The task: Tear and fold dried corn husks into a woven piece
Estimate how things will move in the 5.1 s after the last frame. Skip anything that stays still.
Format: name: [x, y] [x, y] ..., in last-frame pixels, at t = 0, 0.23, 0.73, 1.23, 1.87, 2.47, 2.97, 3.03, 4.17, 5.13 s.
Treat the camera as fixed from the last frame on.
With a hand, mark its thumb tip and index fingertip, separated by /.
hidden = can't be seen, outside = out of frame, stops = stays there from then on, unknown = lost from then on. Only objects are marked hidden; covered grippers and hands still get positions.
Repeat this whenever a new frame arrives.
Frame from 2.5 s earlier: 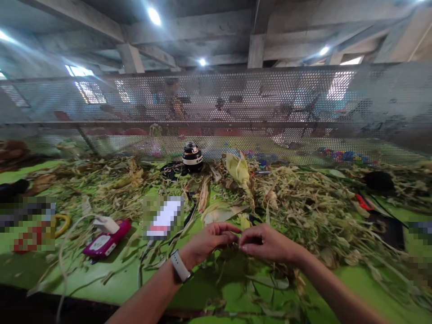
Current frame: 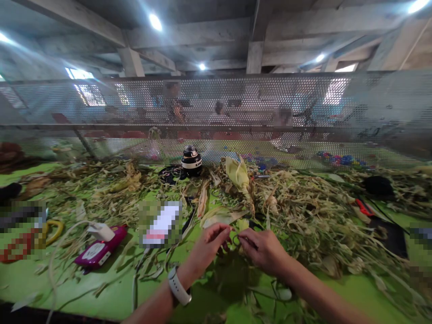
black-handled scissors: [254, 222] [254, 222] [254, 222] [254, 222] [254, 222] [254, 222] [254, 222] [254, 222] [255, 223] [262, 225]
woven corn husk piece: [234, 236] [236, 235] [228, 231] [232, 233] [234, 238] [236, 235] [226, 227] [225, 226] [219, 222] [218, 214]
left hand: [234, 230]/[234, 234] [237, 230]/[233, 246] [224, 222]/[219, 236] [228, 227]/[227, 236] [231, 240]/[230, 253] [233, 251]/[232, 244] [226, 237]/[222, 231] [225, 234]/[220, 229] [223, 229]/[221, 224] [220, 221]/[219, 218]
right hand: [242, 240]/[237, 242] [239, 245]/[236, 245] [246, 241]/[244, 246] [248, 226]/[250, 236] [238, 239]/[244, 247] [246, 234]/[248, 242] [247, 231]/[253, 243] [248, 231]/[256, 243] [264, 228]/[259, 222] [267, 232]/[269, 228]

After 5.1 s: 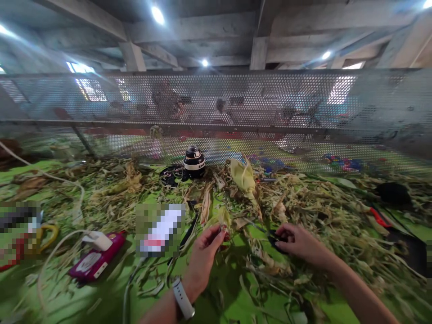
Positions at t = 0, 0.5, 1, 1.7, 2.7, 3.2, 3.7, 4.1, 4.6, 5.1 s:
black-handled scissors: [271, 236] [315, 218] [285, 234] [254, 250] [255, 248] [256, 246] [260, 249] [261, 247] [260, 249] [257, 250]
woven corn husk piece: [224, 224] [230, 226] [235, 224] [230, 220] [231, 222] [235, 226] [236, 225] [234, 223] [234, 223] [237, 227]
left hand: [227, 233]/[225, 228] [237, 236]/[236, 236] [243, 234]/[243, 234] [235, 230]/[235, 226] [238, 233]/[238, 230] [242, 238]/[243, 236] [242, 238]/[240, 236] [239, 235]/[237, 234] [238, 235]/[237, 235] [242, 239]/[243, 243]
right hand: [277, 245]/[279, 239] [314, 232]/[298, 225] unknown

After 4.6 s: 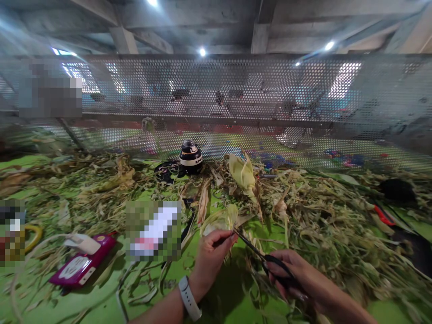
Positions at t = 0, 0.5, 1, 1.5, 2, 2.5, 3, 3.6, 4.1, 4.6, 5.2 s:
black-handled scissors: [262, 257] [258, 257] [259, 259] [270, 232] [275, 236] [285, 237] [281, 242] stops
woven corn husk piece: [233, 224] [237, 228] [237, 228] [236, 225] [228, 227] [226, 226] [225, 230] [218, 224] [221, 229] [226, 226] [227, 229]
long pale green corn husk: hidden hidden hidden hidden hidden [256, 239] [249, 237] [245, 221] [225, 253] [230, 247] [228, 236]
left hand: [237, 237]/[236, 236] [241, 241]/[242, 245] [241, 243]/[241, 247] [237, 239]/[237, 235] [224, 225]/[233, 235] [227, 227]/[231, 237] [233, 232]/[237, 243] [217, 221]/[225, 227] [225, 229]/[227, 234] [227, 230]/[227, 229] [225, 230]/[222, 217]
right hand: [262, 260]/[271, 280] [256, 264]/[264, 275] [258, 266]/[270, 275] [277, 241]/[275, 233] [282, 241]/[281, 233] [294, 243]/[292, 239] [278, 242]/[259, 235] [259, 210]/[257, 207] [228, 227]/[231, 226] [232, 230]/[229, 221] [230, 233]/[238, 237]

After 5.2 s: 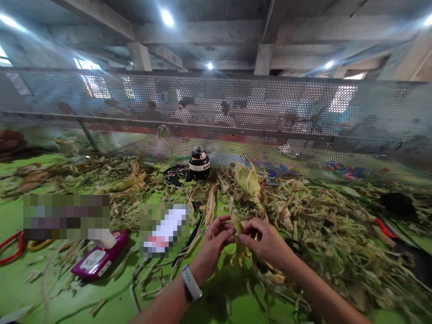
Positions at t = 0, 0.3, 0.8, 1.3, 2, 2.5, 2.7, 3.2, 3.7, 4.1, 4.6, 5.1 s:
woven corn husk piece: [236, 230] [232, 232] [233, 232] [235, 232] [218, 226] [233, 232] [235, 230] [236, 232] [236, 235] stops
left hand: [234, 231]/[231, 219] [231, 234]/[232, 223] [234, 231]/[233, 223] [239, 233]/[235, 227] [220, 216]/[217, 212] [229, 223]/[231, 221] [234, 226]/[234, 226] [237, 230]/[236, 227] [238, 235]/[235, 240] [235, 234]/[234, 240] [237, 236]/[232, 236] [237, 234]/[238, 240]
right hand: [239, 234]/[246, 239] [241, 234]/[249, 239] [241, 232]/[245, 236] [240, 234]/[247, 239] [233, 246]/[235, 247] [237, 249]/[241, 252] [248, 226]/[246, 225] [243, 232]/[243, 236] [244, 232]/[243, 237] [245, 232]/[244, 238] [244, 232]/[244, 238] [247, 229]/[247, 236]

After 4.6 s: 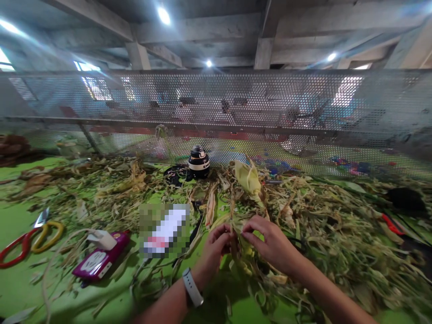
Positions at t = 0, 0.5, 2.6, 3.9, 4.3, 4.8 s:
left hand: [236, 236]/[232, 236] [236, 234]/[237, 240] [238, 234]/[242, 231] [235, 228]/[233, 238] [236, 230]/[234, 235] [238, 230]/[237, 236]
right hand: [244, 232]/[243, 238] [247, 228]/[246, 235] [242, 255]/[240, 246] [240, 245]/[238, 247] [240, 239]/[241, 239] [249, 231]/[250, 236]

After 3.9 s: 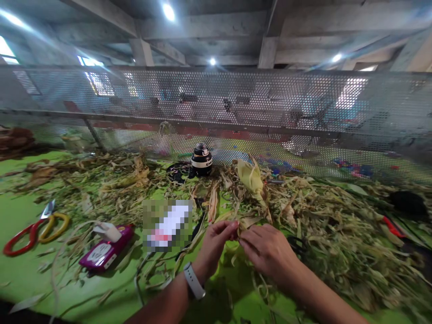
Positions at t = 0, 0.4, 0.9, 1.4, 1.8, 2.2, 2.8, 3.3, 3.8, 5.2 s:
woven corn husk piece: [238, 229] [239, 231] [240, 230] [241, 229] [233, 221] [233, 224] [240, 232] [241, 229] [242, 234] [236, 228]
left hand: [238, 224]/[236, 235] [239, 226]/[237, 231] [241, 226]/[240, 232] [239, 229]/[237, 229] [227, 217]/[228, 219] [232, 219]/[233, 219] [244, 232]/[242, 232] [250, 237]/[247, 230] [252, 243]/[252, 251] [232, 216]/[240, 223]
right hand: [243, 241]/[241, 243] [243, 236]/[244, 236] [252, 228]/[252, 233] [245, 236]/[246, 241] [240, 234]/[244, 247] [242, 228]/[240, 227] [251, 218]/[248, 225] [249, 222]/[244, 225] [249, 224]/[245, 227] [241, 250]/[247, 256]

